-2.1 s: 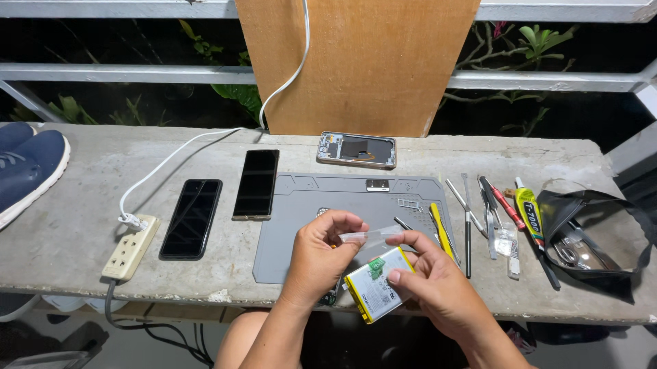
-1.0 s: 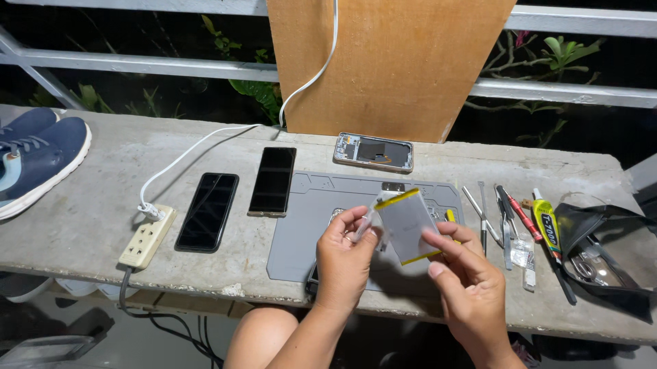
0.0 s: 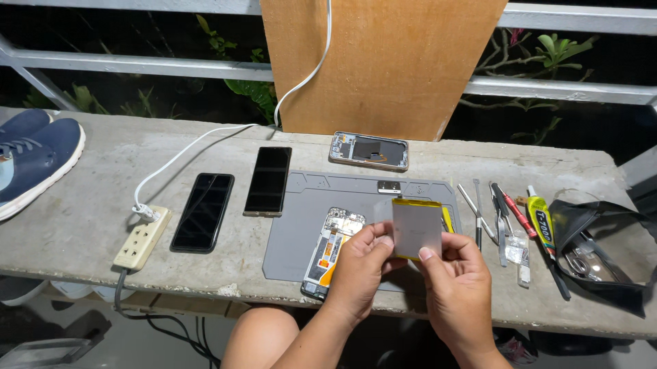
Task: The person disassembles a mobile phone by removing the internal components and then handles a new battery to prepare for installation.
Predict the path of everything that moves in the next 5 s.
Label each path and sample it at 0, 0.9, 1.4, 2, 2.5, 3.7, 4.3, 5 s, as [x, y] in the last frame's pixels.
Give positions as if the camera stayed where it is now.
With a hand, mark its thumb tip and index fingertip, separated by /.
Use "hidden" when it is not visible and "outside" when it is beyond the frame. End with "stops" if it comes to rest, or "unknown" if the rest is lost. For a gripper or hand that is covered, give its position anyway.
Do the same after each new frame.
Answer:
yellow-edged phone battery: [417, 229] [409, 230] [408, 232] [408, 232] [408, 231] [391, 234] [365, 234] [363, 246]
clear plastic battery film: [382, 217] [385, 244] hidden hidden hidden [396, 220] [383, 228] [385, 235]
left hand: [393, 240]/[400, 226] [387, 242]/[402, 228] [387, 244]/[403, 233] [386, 255]/[393, 252] [385, 253]/[409, 235] [381, 238]/[405, 231] [369, 233]/[402, 224] [373, 250]/[399, 216]
right hand: [424, 252]/[436, 238] [423, 250]/[429, 233] [421, 250]/[426, 235] [421, 250]/[426, 233] [422, 248]/[427, 231] [397, 260]/[398, 244] [372, 278]/[375, 252] [411, 263]/[414, 228]

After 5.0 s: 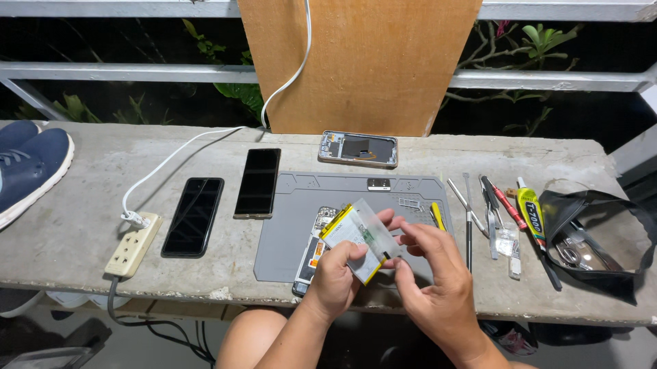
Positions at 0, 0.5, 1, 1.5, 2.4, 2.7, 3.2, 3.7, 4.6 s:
yellow-edged phone battery: [354, 244] [372, 252] [370, 252] [371, 253] [378, 251] [372, 248] [367, 248] [364, 246] [369, 251]
clear plastic battery film: [376, 232] [406, 232] [405, 235] [402, 234] [412, 235] [406, 230] [403, 224] [399, 222] [404, 231]
left hand: [364, 248]/[389, 213] [380, 257]/[398, 233] [378, 257]/[397, 259] [380, 258]/[400, 255] [388, 251]/[399, 232] [383, 246]/[395, 229] [378, 245]/[387, 229] [373, 242]/[383, 226] [379, 249]/[390, 234]
right hand: [401, 259]/[402, 224] [415, 244]/[420, 228] [420, 246]/[423, 229] [426, 240]/[431, 221] [443, 231]/[445, 212] [422, 248]/[428, 213] [432, 239]/[427, 220] [428, 239]/[424, 225] [435, 237]/[434, 238]

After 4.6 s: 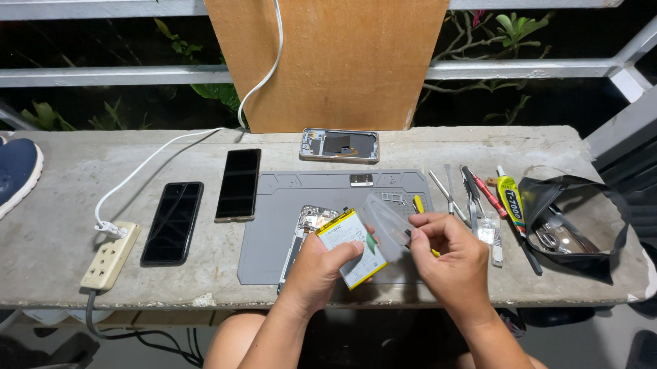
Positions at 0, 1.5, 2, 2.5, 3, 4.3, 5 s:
yellow-edged phone battery: [352, 249] [351, 245] [358, 248] [363, 248] [354, 243] [361, 243] [376, 250]
clear plastic battery film: [386, 227] [394, 222] [397, 231] [400, 229] [398, 237] [407, 245] [414, 251]
left hand: [362, 246]/[372, 230] [363, 243]/[370, 225] [369, 246]/[378, 229] [373, 248]/[378, 233] [362, 247]/[378, 227] [362, 237]/[354, 225] [380, 244]/[378, 227]
right hand: [416, 231]/[415, 232] [412, 235]/[415, 221] [417, 223]/[417, 221] [427, 219]/[425, 219] [427, 220]/[425, 212] [424, 238]/[420, 207] [418, 243]/[412, 218]

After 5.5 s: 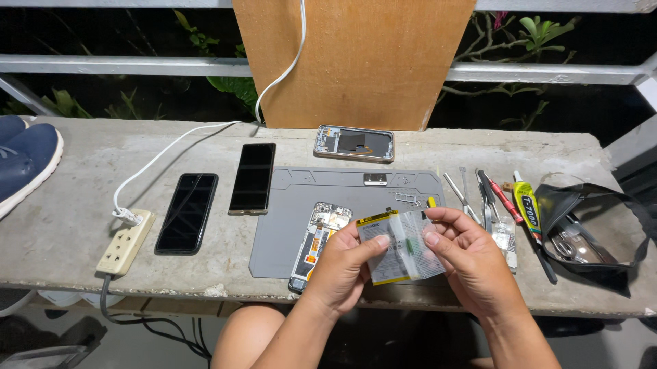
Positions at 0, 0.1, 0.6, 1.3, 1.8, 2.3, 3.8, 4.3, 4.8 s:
clear plastic battery film: [419, 245] [419, 245] [421, 244] [416, 245] [415, 250] [420, 245] [413, 257] stops
right hand: [428, 238]/[427, 214] [429, 238]/[427, 213] [431, 236]/[430, 214] [418, 239]/[415, 216] [417, 239]/[415, 214] [433, 233]/[417, 214] [407, 244]/[409, 224] stops

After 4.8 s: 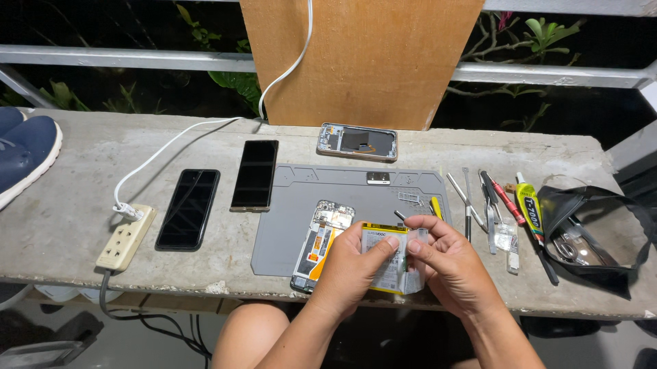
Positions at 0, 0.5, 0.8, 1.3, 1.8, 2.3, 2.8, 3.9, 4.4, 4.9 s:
yellow-edged phone battery: [383, 258] [384, 258] [384, 258] [383, 258] [383, 259] [383, 259] [383, 260] [357, 238] [351, 232] [353, 233]
clear plastic battery film: [415, 261] [416, 261] [416, 261] [415, 262] [414, 262] [414, 263] [415, 263] [387, 229] stops
left hand: [394, 239]/[395, 230] [395, 239]/[394, 230] [395, 240]/[395, 229] [394, 240]/[393, 231] [398, 241]/[393, 229] [400, 241]/[394, 228] [401, 241]/[396, 224] [359, 213]/[354, 210] [354, 212]/[343, 215] [359, 214]/[348, 216]
right hand: [410, 245]/[407, 224] [410, 243]/[407, 224] [410, 244]/[406, 224] [407, 244]/[406, 223] [406, 244]/[405, 223] [406, 245]/[405, 224] [409, 245]/[405, 222] [417, 234]/[391, 215] [393, 245]/[403, 214] [397, 243]/[406, 219]

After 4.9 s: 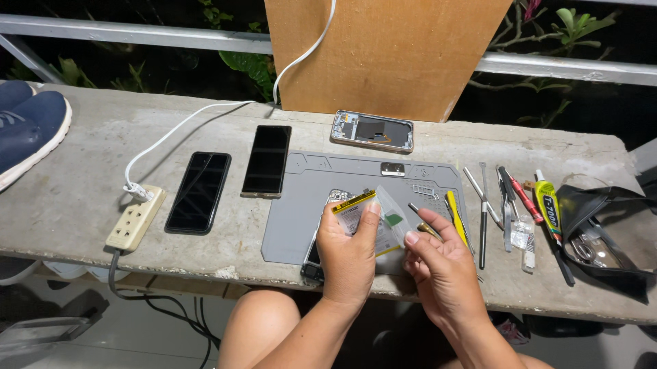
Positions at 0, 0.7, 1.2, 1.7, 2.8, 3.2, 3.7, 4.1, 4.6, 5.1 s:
yellow-edged phone battery: [366, 224] [365, 224] [362, 221] [371, 226] [383, 228] [380, 226] [377, 225] [372, 227] stops
clear plastic battery film: [395, 219] [392, 218] [393, 212] [411, 220] [412, 251] [410, 248] [414, 251] [412, 247] [412, 243] [410, 239]
left hand: [374, 205]/[362, 207] [372, 206]/[360, 210] [369, 203]/[358, 204] [381, 211]/[365, 206] [400, 227]/[385, 222] [397, 223]/[379, 219] [394, 221]/[378, 216] [389, 217]/[373, 215] stops
right hand: [410, 236]/[420, 213] [402, 241]/[414, 215] [402, 244]/[410, 217] [447, 244]/[429, 201] [448, 240]/[433, 216] [441, 245]/[430, 227] [445, 249]/[440, 236] [441, 235]/[441, 227] [437, 238]/[433, 216] [432, 247]/[425, 230]

